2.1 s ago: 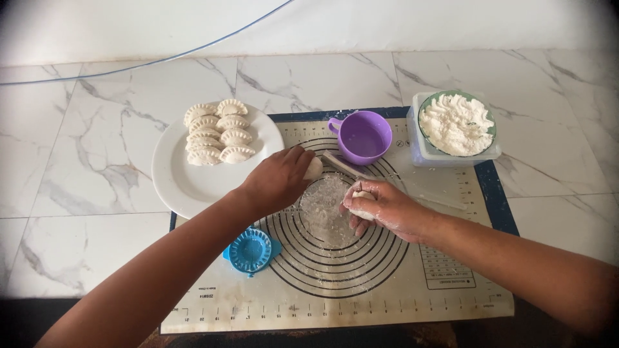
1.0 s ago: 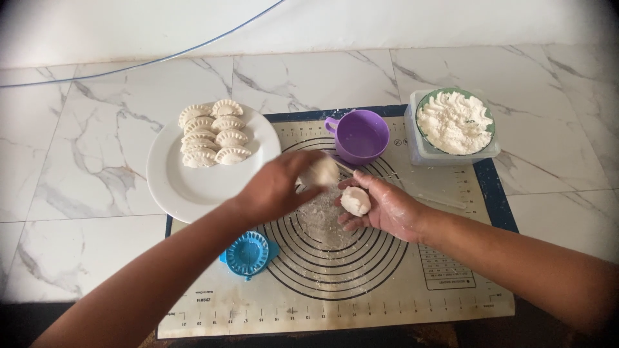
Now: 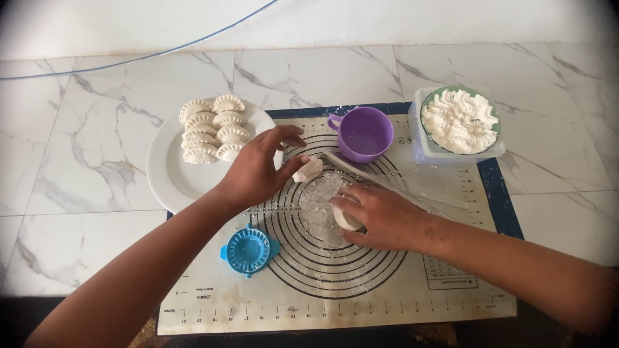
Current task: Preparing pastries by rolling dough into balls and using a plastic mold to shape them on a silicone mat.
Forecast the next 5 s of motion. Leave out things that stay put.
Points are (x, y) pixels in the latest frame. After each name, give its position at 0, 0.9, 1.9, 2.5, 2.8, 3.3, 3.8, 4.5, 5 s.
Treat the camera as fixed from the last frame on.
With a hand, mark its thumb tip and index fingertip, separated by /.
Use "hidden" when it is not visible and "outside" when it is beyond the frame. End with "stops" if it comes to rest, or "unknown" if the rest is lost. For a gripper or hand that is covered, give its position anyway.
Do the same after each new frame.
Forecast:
white dough ball: (347, 216) (332, 208) (316, 192) (338, 217) (365, 242) (359, 246) (337, 244) (327, 274) (366, 206)
left hand: (304, 159)/(300, 133) (291, 155)/(291, 138) (285, 158)/(288, 142) (286, 158)/(288, 142) (290, 156)/(292, 141) (305, 158)/(306, 146) (300, 173)/(302, 158) (293, 178)/(289, 161) (289, 183)/(291, 167)
right hand: (341, 233)/(334, 203) (318, 212)/(322, 199) (304, 200)/(319, 183) (326, 228)/(334, 214) (347, 261)/(356, 226) (347, 244)/(353, 238) (321, 240)/(330, 236) (313, 268)/(314, 263) (346, 200)/(346, 187)

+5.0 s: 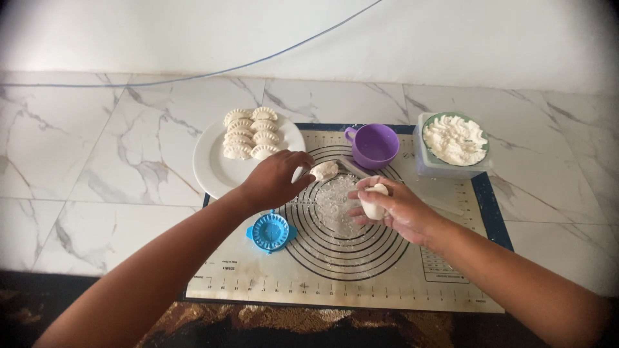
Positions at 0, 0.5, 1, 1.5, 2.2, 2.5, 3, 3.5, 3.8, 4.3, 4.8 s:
white dough ball: (374, 202) (388, 215) (386, 207) (405, 178) (358, 204) (362, 182) (351, 187) (366, 172) (360, 176) (353, 186) (353, 184)
left hand: (311, 178)/(313, 166) (339, 173)/(340, 161) (325, 177)/(325, 163) (318, 171)/(318, 158) (335, 153)/(335, 149) (328, 164)/(328, 155) (321, 153)/(320, 144) (319, 152)/(319, 144) (319, 152)/(318, 144) (316, 147)/(315, 140) (314, 147)/(314, 140)
right hand: (357, 193)/(357, 187) (385, 196)/(377, 195) (379, 187)/(371, 182) (387, 168)/(388, 168) (344, 183)/(351, 195) (362, 177)/(353, 172) (341, 195)/(347, 179) (362, 175)/(373, 147) (363, 171)/(364, 157) (340, 184)/(347, 175) (343, 190)/(351, 176)

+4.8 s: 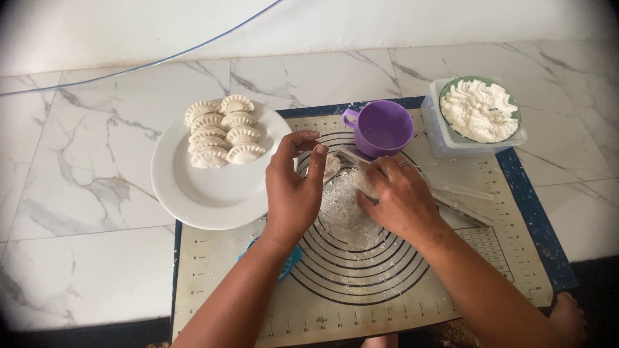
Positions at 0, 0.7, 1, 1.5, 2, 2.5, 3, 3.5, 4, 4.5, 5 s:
white dough ball: (367, 183) (344, 185) (372, 182) (389, 198) (388, 197) (368, 179) (379, 191) (387, 201) (368, 186) (380, 193) (386, 200)
right hand: (354, 191)/(363, 172) (337, 201)/(338, 176) (392, 154)/(361, 160) (371, 172)/(377, 189) (374, 171)/(380, 184) (373, 158)/(359, 156) (371, 173)/(357, 171) (366, 167)/(377, 190) (375, 160)/(353, 164) (376, 163)/(357, 180) (370, 172)/(373, 184)

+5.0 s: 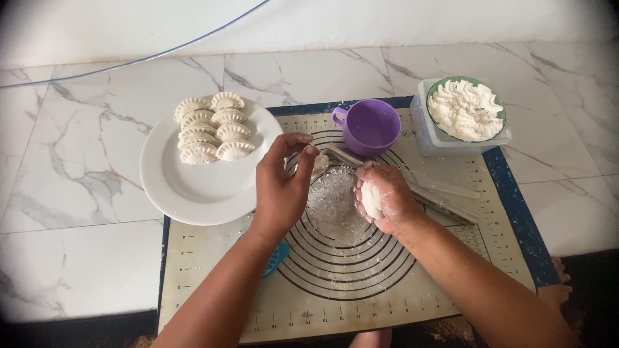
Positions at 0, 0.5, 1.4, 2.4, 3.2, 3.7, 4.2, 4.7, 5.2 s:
white dough ball: (372, 199) (370, 184) (371, 188) (293, 159) (292, 149) (276, 152) (277, 160) (288, 138) (277, 154)
left hand: (310, 147)/(310, 140) (302, 143)/(304, 136) (338, 168)/(336, 147) (311, 155)/(307, 142) (278, 133)/(292, 125) (260, 125)/(282, 129) (271, 134)/(281, 145) (278, 133)/(291, 117) (281, 138)/(282, 125)
right hand: (357, 172)/(359, 183) (366, 155)/(350, 160) (371, 148)/(359, 173) (395, 141)/(334, 148) (380, 145)/(333, 161) (377, 146)/(333, 163) stops

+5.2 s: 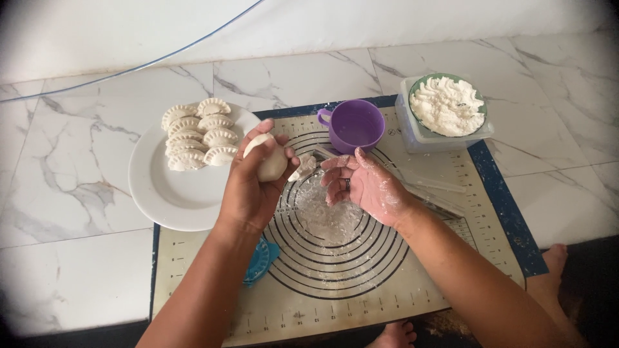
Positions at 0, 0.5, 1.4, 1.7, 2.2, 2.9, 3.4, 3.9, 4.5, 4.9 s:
white dough ball: (266, 158) (268, 165) (264, 171) (273, 150) (263, 170) (269, 152) (301, 170) (321, 176) (316, 170) (304, 167)
left hand: (269, 142)/(270, 129) (279, 146)/(276, 136) (259, 133)/(267, 154) (257, 132)/(276, 123) (256, 132)/(268, 153) (256, 138)/(273, 128) (292, 152)/(304, 149) (320, 175)/(328, 153) (311, 171)/(312, 151) (304, 151)/(306, 138)
right hand: (362, 147)/(322, 165) (363, 148)/(325, 165) (360, 152)/(322, 170) (364, 149)/(325, 165) (363, 149)/(326, 165) (354, 160)/(332, 159) (356, 177)/(335, 154) (339, 195)/(329, 159) (341, 186)/(336, 157) (348, 181)/(339, 153)

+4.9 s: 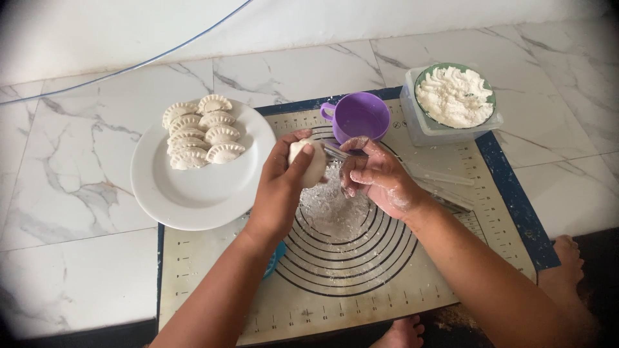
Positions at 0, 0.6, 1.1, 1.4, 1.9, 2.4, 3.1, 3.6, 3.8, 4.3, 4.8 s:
white dough ball: (308, 162) (286, 175) (285, 183) (288, 145) (276, 170) (276, 174) (263, 151) (258, 169) (253, 158) (258, 152) (275, 172)
left hand: (306, 145)/(309, 133) (273, 137)/(293, 155) (288, 138)/(286, 168) (271, 137)/(285, 118) (271, 131)/(283, 150) (275, 136)/(278, 157) (255, 127)/(262, 124) (249, 129)/(256, 151) (234, 127)/(247, 139) (249, 125)/(258, 121) (280, 135)/(282, 157)
right hand: (352, 175)/(343, 148) (350, 173)/(338, 159) (351, 172)/(340, 159) (350, 172)/(339, 161) (350, 172)/(338, 161) (352, 170)/(341, 160) (355, 169)/(344, 159) (347, 176)/(336, 165) (348, 174)/(338, 164) stops

